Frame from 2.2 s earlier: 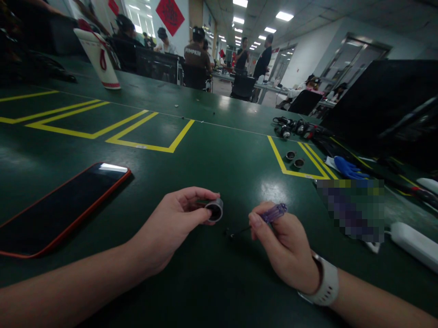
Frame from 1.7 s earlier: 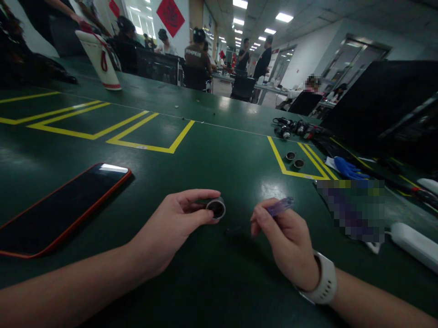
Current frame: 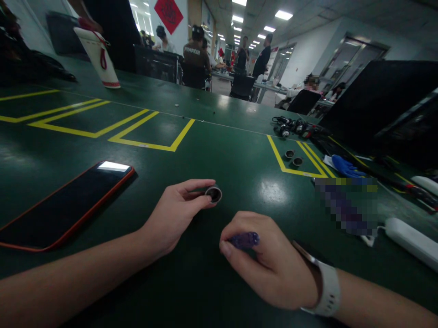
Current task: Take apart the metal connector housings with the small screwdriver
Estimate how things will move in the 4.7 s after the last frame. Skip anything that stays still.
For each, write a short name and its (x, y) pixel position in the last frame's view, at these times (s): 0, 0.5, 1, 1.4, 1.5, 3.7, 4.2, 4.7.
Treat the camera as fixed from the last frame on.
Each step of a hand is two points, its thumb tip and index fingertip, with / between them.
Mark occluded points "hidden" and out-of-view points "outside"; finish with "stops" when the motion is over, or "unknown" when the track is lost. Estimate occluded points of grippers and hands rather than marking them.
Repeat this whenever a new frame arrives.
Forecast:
silver metal connector housing: (212, 194) (215, 197) (218, 203) (217, 204) (216, 204) (215, 196) stops
small purple-handled screwdriver: (236, 241) (261, 225) (279, 226) (259, 260) (251, 270) hidden hidden (369, 183)
left hand: (219, 196)/(217, 181) (219, 199)/(219, 184) (226, 207)/(227, 192) (229, 209)/(226, 195) (228, 209)/(225, 196) unknown
right hand: (225, 248)/(221, 255) (250, 224)/(242, 232) (264, 224)/(255, 220) (246, 249)/(236, 250) (238, 259)/(232, 260) unknown

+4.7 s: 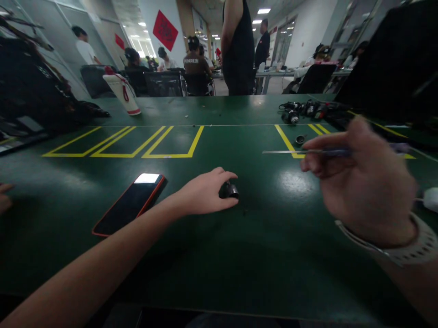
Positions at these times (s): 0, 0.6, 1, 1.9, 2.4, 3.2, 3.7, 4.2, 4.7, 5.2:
silver metal connector housing: (230, 190) (233, 191) (241, 192) (241, 194) (240, 194) (233, 186) (232, 186) (234, 188) (234, 191) (236, 193)
small purple-handled screwdriver: (335, 152) (282, 197) (276, 213) (270, 216) (267, 218) (263, 191) (265, 199) (265, 206) (266, 213) (270, 214)
left hand: (237, 200)/(238, 179) (230, 186)/(233, 177) (235, 198)/(239, 178) (236, 197)/(239, 181) (237, 198)/(238, 182) (232, 186)/(230, 173) (231, 187)/(229, 174) (233, 187)/(231, 177) (231, 186)/(236, 178) (233, 192)/(237, 178)
right hand: (326, 141)/(296, 149) (277, 192)/(272, 198) (266, 216)/(260, 219) (260, 217)/(255, 219) (258, 221)/(251, 222) (261, 191)/(257, 193) (260, 203)/(254, 199) (258, 211)/(250, 204) (258, 220)/(247, 212) (260, 217)/(253, 217)

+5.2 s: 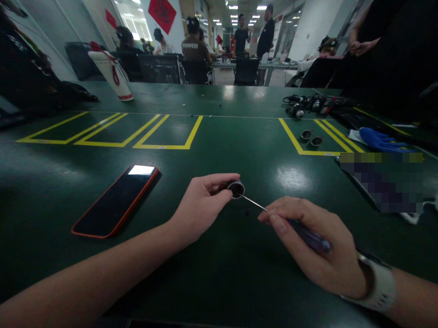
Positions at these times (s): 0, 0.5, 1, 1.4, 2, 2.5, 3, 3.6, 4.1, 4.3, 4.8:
small purple-handled screwdriver: (287, 221) (284, 220) (282, 221) (282, 229) (281, 225) (278, 228) (284, 221) (276, 199) (278, 194) (278, 201) (280, 215)
left hand: (237, 191)/(242, 175) (238, 195)/(243, 177) (242, 191)/(244, 178) (238, 191)/(245, 182) (240, 190)/(243, 180) (240, 191)/(243, 180) (239, 194)/(243, 177) (239, 186)/(235, 169) (237, 185)/(234, 169) (236, 187)/(235, 171) (237, 189)/(237, 174)
right hand: (273, 224)/(266, 224) (271, 221)/(265, 224) (271, 224)/(264, 224) (272, 232)/(263, 230) (269, 229)/(258, 224) (270, 230)/(257, 226) (272, 223)/(263, 224) (266, 206)/(260, 203) (273, 195)/(268, 196) (268, 204)/(261, 204) (270, 219)/(262, 218)

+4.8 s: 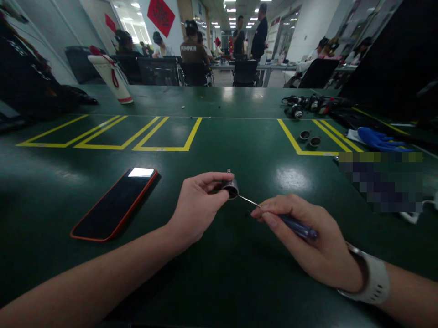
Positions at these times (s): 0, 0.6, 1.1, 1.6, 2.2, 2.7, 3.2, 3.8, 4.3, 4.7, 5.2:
small purple-handled screwdriver: (278, 216) (274, 222) (275, 218) (277, 219) (275, 226) (277, 228) (277, 229) (278, 222) (280, 226) (279, 230) (277, 226)
right hand: (268, 220)/(260, 219) (264, 228)/(256, 227) (266, 223)/(256, 222) (267, 221)/(259, 223) (266, 229)/(254, 226) (266, 232)/(255, 228) (267, 232)/(257, 230) (271, 228)/(261, 222) (271, 229)/(259, 222) (271, 231)/(259, 224) (267, 230)/(254, 224)

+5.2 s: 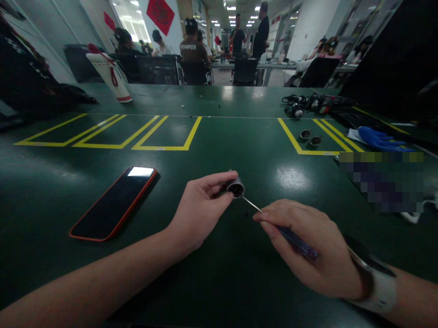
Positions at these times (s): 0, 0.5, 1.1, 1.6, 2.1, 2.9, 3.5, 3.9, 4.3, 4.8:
small purple-handled screwdriver: (278, 227) (271, 226) (271, 231) (273, 234) (272, 235) (285, 208) (283, 225) (284, 234) stops
left hand: (241, 193)/(241, 173) (242, 189)/(237, 170) (240, 188)/(239, 177) (238, 190)/(242, 177) (237, 192)/(244, 181) (239, 199)/(243, 182) (236, 199)/(245, 185) (237, 196)/(245, 183) stops
right hand: (267, 230)/(255, 225) (266, 230)/(254, 229) (266, 232)/(253, 229) (266, 234)/(253, 231) (266, 236)/(253, 232) (272, 213)/(266, 217) (271, 230)/(262, 232) (271, 237)/(257, 236) (271, 238)/(258, 238) (271, 237)/(260, 239)

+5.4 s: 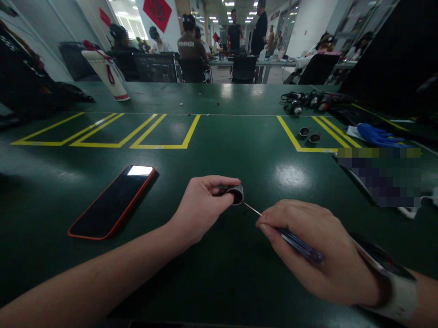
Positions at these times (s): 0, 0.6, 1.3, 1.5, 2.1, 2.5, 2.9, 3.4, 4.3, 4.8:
silver metal connector housing: (235, 194) (239, 196) (239, 198) (239, 198) (239, 198) (233, 187) (230, 184) (237, 188) (235, 194) (228, 138)
small purple-handled screwdriver: (281, 231) (286, 196) (283, 200) (290, 200) (292, 202) (289, 192) (293, 186) (295, 224) (281, 242) (262, 183)
left hand: (242, 195)/(243, 181) (244, 198)/(244, 185) (243, 200)/(244, 186) (244, 200)/(246, 187) (245, 199)/(246, 186) (233, 190)/(238, 175) (233, 187)/(234, 169) (244, 194)/(241, 173) (241, 192)/(243, 181) (232, 142)/(231, 132)
right hand: (271, 235)/(262, 239) (273, 190)/(279, 204) (269, 195)/(276, 209) (273, 195)/(280, 211) (277, 196)/(288, 212) (274, 188)/(282, 201) (292, 176)/(295, 188) (282, 228)/(271, 230) (274, 244)/(263, 252) (257, 188)/(249, 187)

